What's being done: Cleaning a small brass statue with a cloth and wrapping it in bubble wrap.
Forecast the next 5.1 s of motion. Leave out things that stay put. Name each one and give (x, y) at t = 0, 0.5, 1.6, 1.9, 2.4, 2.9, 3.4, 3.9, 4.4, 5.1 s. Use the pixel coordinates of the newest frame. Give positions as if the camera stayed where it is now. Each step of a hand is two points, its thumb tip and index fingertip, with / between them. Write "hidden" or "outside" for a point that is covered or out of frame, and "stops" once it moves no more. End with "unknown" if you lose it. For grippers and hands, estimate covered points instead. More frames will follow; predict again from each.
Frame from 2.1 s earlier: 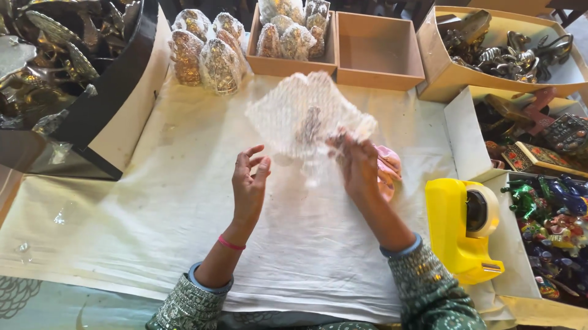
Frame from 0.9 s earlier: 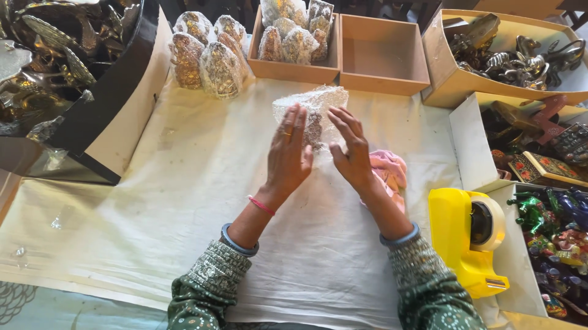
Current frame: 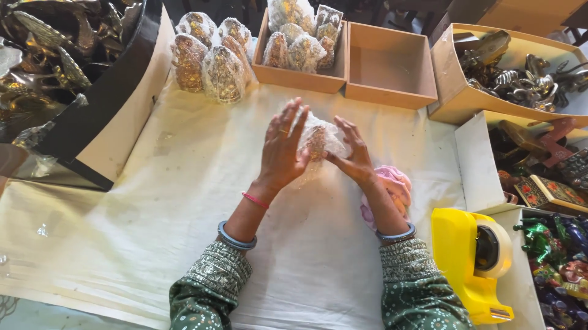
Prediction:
small brass statue: (316, 145) (318, 142) (319, 139) (319, 139) (315, 146) (326, 136) (342, 133) (339, 137) (337, 133) (324, 128)
sheet of bubble wrap: (317, 140) (318, 141) (322, 138) (325, 139) (315, 145) (324, 134) (335, 130) (334, 135) (335, 130) (322, 127)
left hand: (308, 148)/(300, 103) (305, 142)/(316, 111) (325, 152)/(313, 118) (318, 158)/(304, 122) (320, 166)/(301, 120) (321, 159)/(310, 124) (293, 128)/(298, 119) (328, 152)/(325, 147) (331, 153)/(326, 146) (306, 140)/(313, 140)
right hand: (321, 155)/(334, 120) (326, 147)/(324, 119) (332, 145)/(329, 131) (337, 141)/(346, 124) (319, 147)/(319, 132) (332, 134)/(326, 130) (352, 125)/(342, 124) (345, 130)/(336, 127) stops

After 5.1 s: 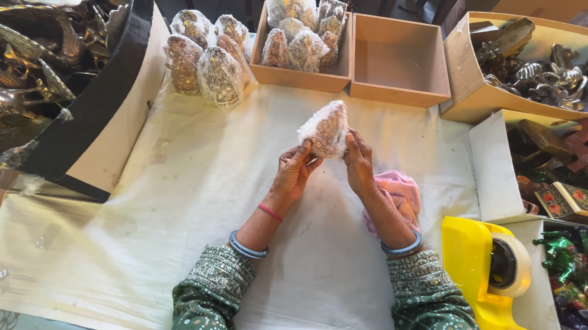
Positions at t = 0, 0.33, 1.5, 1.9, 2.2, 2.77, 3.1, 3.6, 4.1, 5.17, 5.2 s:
small brass statue: (327, 131) (314, 123) (326, 135) (325, 125) (330, 124) (326, 124) (326, 124) (314, 132) (317, 134) (331, 125) (332, 125)
sheet of bubble wrap: (324, 130) (311, 122) (324, 134) (322, 124) (327, 122) (314, 123) (315, 121) (311, 131) (318, 133) (331, 125) (332, 125)
left hand: (307, 144)/(315, 144) (295, 139)/(302, 139) (300, 142)/(309, 141) (302, 143)/(312, 142) (314, 144)/(325, 145) (282, 119)/(260, 110) (303, 130)/(300, 108) (291, 130)/(294, 127) (302, 138)/(299, 130) (313, 157)/(322, 134) (312, 156)/(322, 132)
right hand: (348, 135)/(337, 127) (334, 145)/(333, 136) (335, 142)/(343, 143) (332, 147)/(334, 137) (327, 149)/(336, 134) (325, 150)/(336, 134) (324, 152)/(334, 135) (320, 161)/(326, 142) (326, 159)/(329, 141) (340, 143)/(343, 134) (341, 142)/(344, 134)

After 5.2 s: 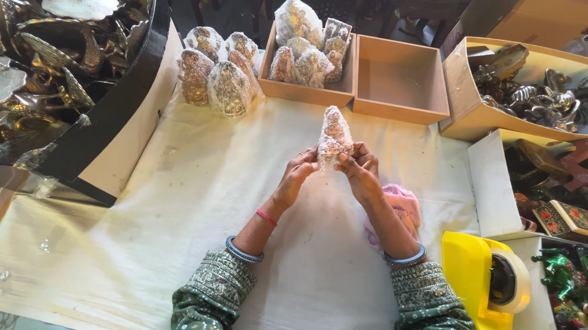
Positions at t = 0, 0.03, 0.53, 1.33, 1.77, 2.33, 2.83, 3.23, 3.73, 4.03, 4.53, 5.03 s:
small brass statue: (334, 138) (336, 138) (326, 141) (329, 141) (330, 142) (320, 140) (331, 142) (337, 136) (331, 141) (321, 148) (330, 148) (329, 147)
sheet of bubble wrap: (334, 138) (336, 138) (326, 141) (328, 140) (329, 141) (322, 139) (331, 141) (337, 135) (331, 140) (321, 148) (330, 147) (329, 146)
left hand: (316, 168)/(325, 146) (316, 167)/(325, 144) (317, 157)/(313, 154) (311, 156)/(315, 156) (305, 147)/(316, 146) (298, 145)/(303, 143) (306, 149)/(319, 146) (324, 158)/(320, 166) (335, 165)/(319, 135) (324, 166)/(315, 140) (320, 164)/(330, 138) (326, 169)/(327, 142)
right hand: (343, 155)/(345, 147) (344, 154)/(347, 146) (329, 163)/(335, 154) (324, 164)/(340, 152) (322, 165)/(339, 153) (352, 150)/(356, 135) (324, 166)/(331, 142) (340, 157)/(331, 147) (340, 155)/(328, 152) (328, 166)/(318, 161) (341, 156)/(329, 155) (335, 158)/(327, 156)

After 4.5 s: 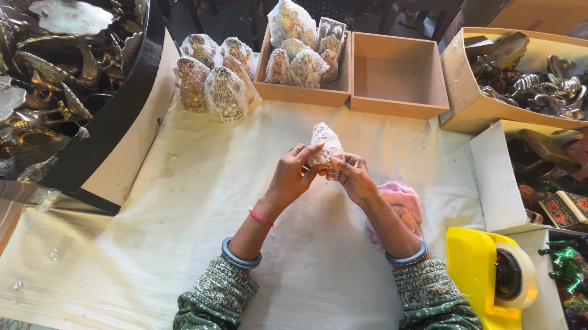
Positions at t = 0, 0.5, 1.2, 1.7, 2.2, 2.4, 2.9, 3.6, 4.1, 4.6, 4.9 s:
small brass statue: (326, 150) (325, 150) (318, 154) (322, 148) (335, 137) (326, 145) (293, 156) (304, 166) (305, 152) (317, 152) (326, 157)
sheet of bubble wrap: (326, 149) (325, 149) (318, 152) (322, 146) (335, 136) (326, 144) (295, 155) (304, 165) (305, 151) (317, 151) (326, 156)
left hand: (317, 167)/(325, 141) (323, 172)/(322, 145) (308, 157)/(315, 146) (318, 166)/(326, 151) (317, 153)/(312, 141) (317, 152)/(330, 147) (288, 147)/(302, 146) (304, 159)/(313, 159) (279, 147)/(302, 145) (320, 165)/(315, 148) (324, 173)/(320, 154)
right hand: (338, 158)/(327, 157) (332, 160)/(325, 158) (339, 174)/(319, 162) (330, 161)/(325, 160) (342, 156)/(343, 149) (337, 162)/(341, 152) (313, 181)/(309, 161) (321, 169)/(318, 163) (308, 174)/(316, 149) (325, 162)/(321, 151) (323, 169)/(326, 143)

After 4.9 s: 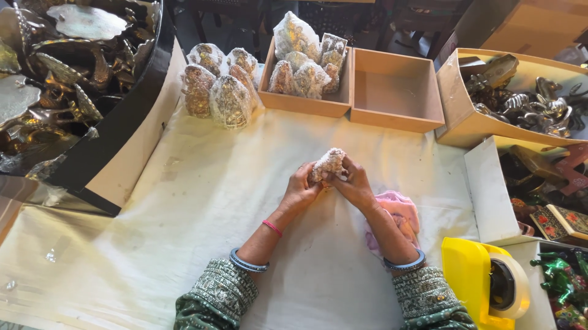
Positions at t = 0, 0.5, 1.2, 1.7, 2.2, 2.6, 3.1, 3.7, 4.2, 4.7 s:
small brass statue: (329, 166) (343, 126) (332, 81) (333, 83) (332, 81) (331, 80) stops
sheet of bubble wrap: (329, 165) (343, 125) (332, 80) (333, 82) (332, 80) (331, 79) stops
left hand: (326, 182)/(323, 164) (326, 168)/(304, 145) (326, 172)/(320, 155) (324, 174)/(323, 160) (325, 175)/(323, 164) (326, 176)/(326, 165) stops
right hand: (326, 178)/(329, 153) (347, 133)/(347, 119) (331, 85)/(337, 72) (332, 94)/(340, 78) (333, 91)/(342, 74) (324, 83)/(342, 58) (329, 78)/(334, 64) (334, 79)/(343, 50) (325, 86)/(325, 73) (323, 87)/(323, 81)

